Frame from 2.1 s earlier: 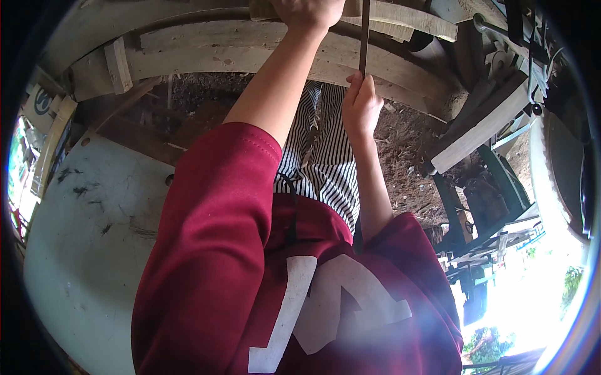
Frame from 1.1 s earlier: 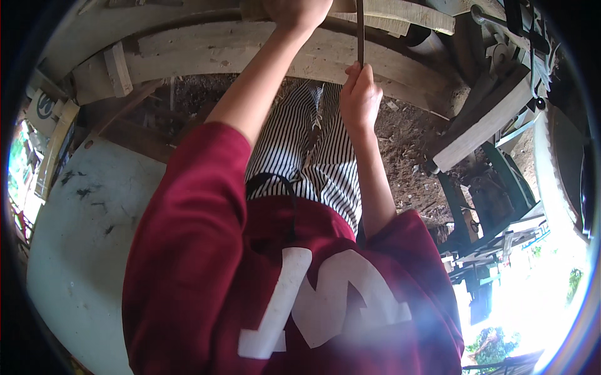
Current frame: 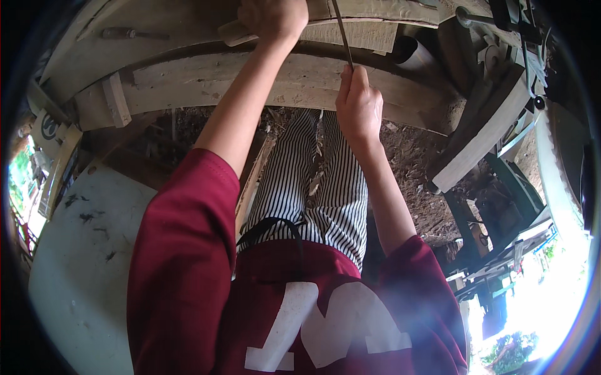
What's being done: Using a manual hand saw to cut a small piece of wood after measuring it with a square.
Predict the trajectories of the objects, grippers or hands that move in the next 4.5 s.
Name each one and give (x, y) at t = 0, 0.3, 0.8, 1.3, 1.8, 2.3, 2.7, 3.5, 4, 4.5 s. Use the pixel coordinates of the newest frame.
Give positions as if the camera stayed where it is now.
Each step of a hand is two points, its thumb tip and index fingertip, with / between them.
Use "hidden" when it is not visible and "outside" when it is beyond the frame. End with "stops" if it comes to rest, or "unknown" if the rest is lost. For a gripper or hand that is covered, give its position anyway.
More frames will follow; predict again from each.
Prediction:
thin metal hand saw blade: (341, 26) (339, 30) (339, 26) (345, 37) (347, 42) (352, 29) (347, 33) (351, 61) (352, 61) (356, 74)
right hand: (344, 72)/(351, 84) (341, 73)/(348, 86) (339, 70)/(343, 82) (343, 97)/(346, 108) (346, 106)/(350, 113) (349, 93)/(351, 104) (344, 94)/(348, 103) (345, 119)/(347, 123) (344, 121)/(347, 129) (349, 134)/(352, 142)

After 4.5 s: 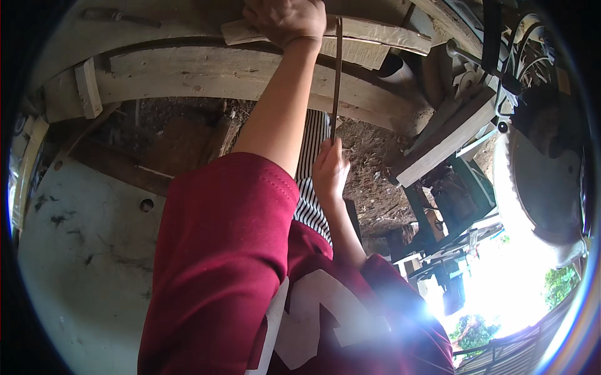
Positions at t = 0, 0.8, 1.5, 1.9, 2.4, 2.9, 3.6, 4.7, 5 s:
thin metal hand saw blade: (338, 79) (326, 80) (338, 71) (329, 61) (330, 46) (324, 46) (329, 46) (321, 36) (331, 38)
narrow strip of wood: (332, 26) (335, 26) (240, 28) (238, 27) (330, 21) (333, 20) (332, 18) (336, 25) (338, 27)
right hand: (325, 134)/(326, 140) (310, 134)/(313, 135) (329, 111)/(329, 116) (322, 94)/(324, 103) (324, 90)/(325, 99) (317, 95)/(320, 103) (322, 96)/(324, 98) (322, 105)/(327, 105) (325, 94)/(326, 99)

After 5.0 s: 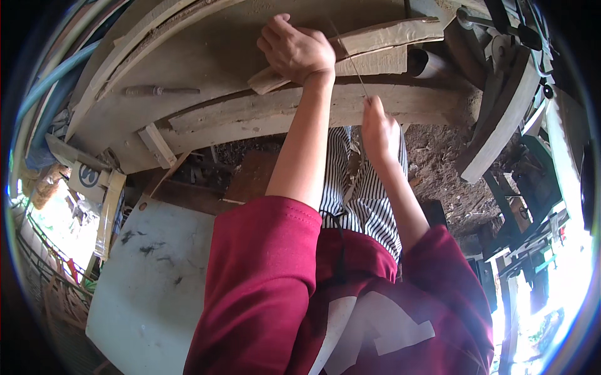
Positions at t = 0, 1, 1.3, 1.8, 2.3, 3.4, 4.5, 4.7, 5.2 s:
thin metal hand saw blade: (348, 54) (378, 96) (378, 88) (343, 59) (347, 64) (338, 53) (344, 76) (347, 77) (362, 84)
narrow strip of wood: (346, 44) (330, 54) (350, 38) (344, 50) stops
left hand: (291, 33)/(283, 23) (337, 61)/(326, 28) (322, 62)/(312, 37) (298, 46)/(276, 25) (298, 43)/(275, 19) (299, 39)/(298, 37) (301, 36)/(300, 36) (300, 36)/(299, 38) (299, 40)/(295, 32)
right hand: (364, 111)/(367, 115) (380, 155)/(380, 156) (380, 151)/(381, 151) (358, 99)/(364, 98) (358, 98)/(367, 107) (351, 83)/(358, 87) (362, 122)/(369, 130) (363, 128)/(370, 136) (377, 152)/(382, 156)

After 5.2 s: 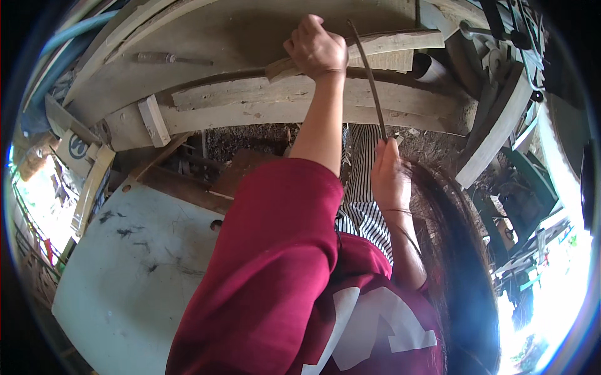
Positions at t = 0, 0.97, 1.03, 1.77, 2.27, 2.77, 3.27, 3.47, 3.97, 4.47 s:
thin metal hand saw blade: (371, 79) (367, 77) (369, 76) (368, 69) (371, 66) (368, 59) (370, 55) (373, 72) stops
left hand: (319, 32)/(317, 24) (318, 25)/(321, 23) (319, 24)/(322, 21) (318, 23)/(319, 19) (323, 23)/(324, 22) (324, 24)/(323, 21) (333, 26)/(329, 23) (328, 28)/(323, 19) (327, 27)/(324, 22) (330, 26)/(327, 23)
right hand: (379, 144)/(383, 150) (381, 138)/(384, 147) (382, 135)/(385, 145) (378, 113)/(381, 123) (374, 108)/(379, 113) (373, 96)/(377, 105) (377, 90)/(378, 101) (381, 116)/(384, 128) (376, 122)/(377, 129) (375, 108)/(376, 115)

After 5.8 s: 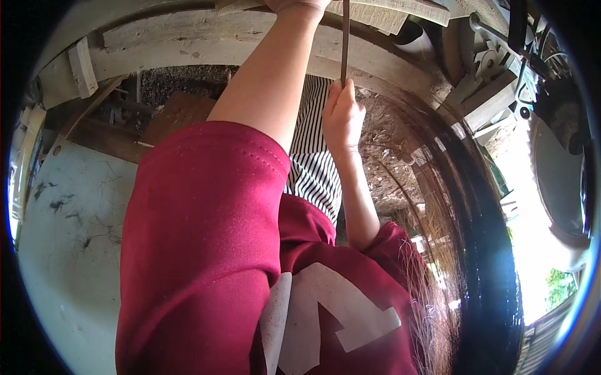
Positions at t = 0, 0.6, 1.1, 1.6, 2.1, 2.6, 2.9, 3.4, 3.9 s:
thin metal hand saw blade: (346, 39) (346, 37) (345, 34) (347, 40) (345, 61) (353, 87) (323, 32) (362, 40) (371, 31)
narrow strip of wood: (357, 3) (349, 0) outside outside (355, 2) outside outside outside outside
right hand: (335, 82)/(336, 90) (333, 82)/(334, 88) (332, 80)/(337, 82) (336, 89)/(338, 94) (331, 121)/(335, 120) (340, 143)/(340, 136) (330, 113)/(325, 108) (347, 99)/(346, 99) (348, 84)/(346, 84)

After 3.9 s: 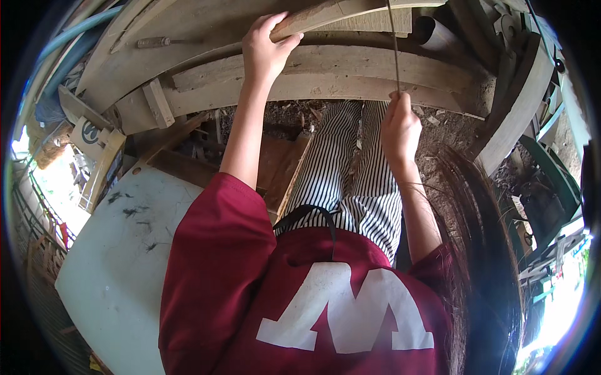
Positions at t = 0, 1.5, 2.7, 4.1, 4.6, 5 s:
thin metal hand saw blade: (394, 42) (386, 45) (369, 44) (353, 15) (369, 25) (373, 47)
narrow strip of wood: (352, 7) (356, 6) (348, 24) (341, 3) (346, 3) (347, 3)
left hand: (302, 33)/(287, 14) (321, 24)/(303, 8) (344, 34)/(334, 5) outside outside outside
right hand: (392, 100)/(390, 101) (384, 100)/(385, 100) (370, 76)/(376, 82) (357, 43)/(366, 51) (373, 71)/(377, 79) (387, 118)/(387, 124)

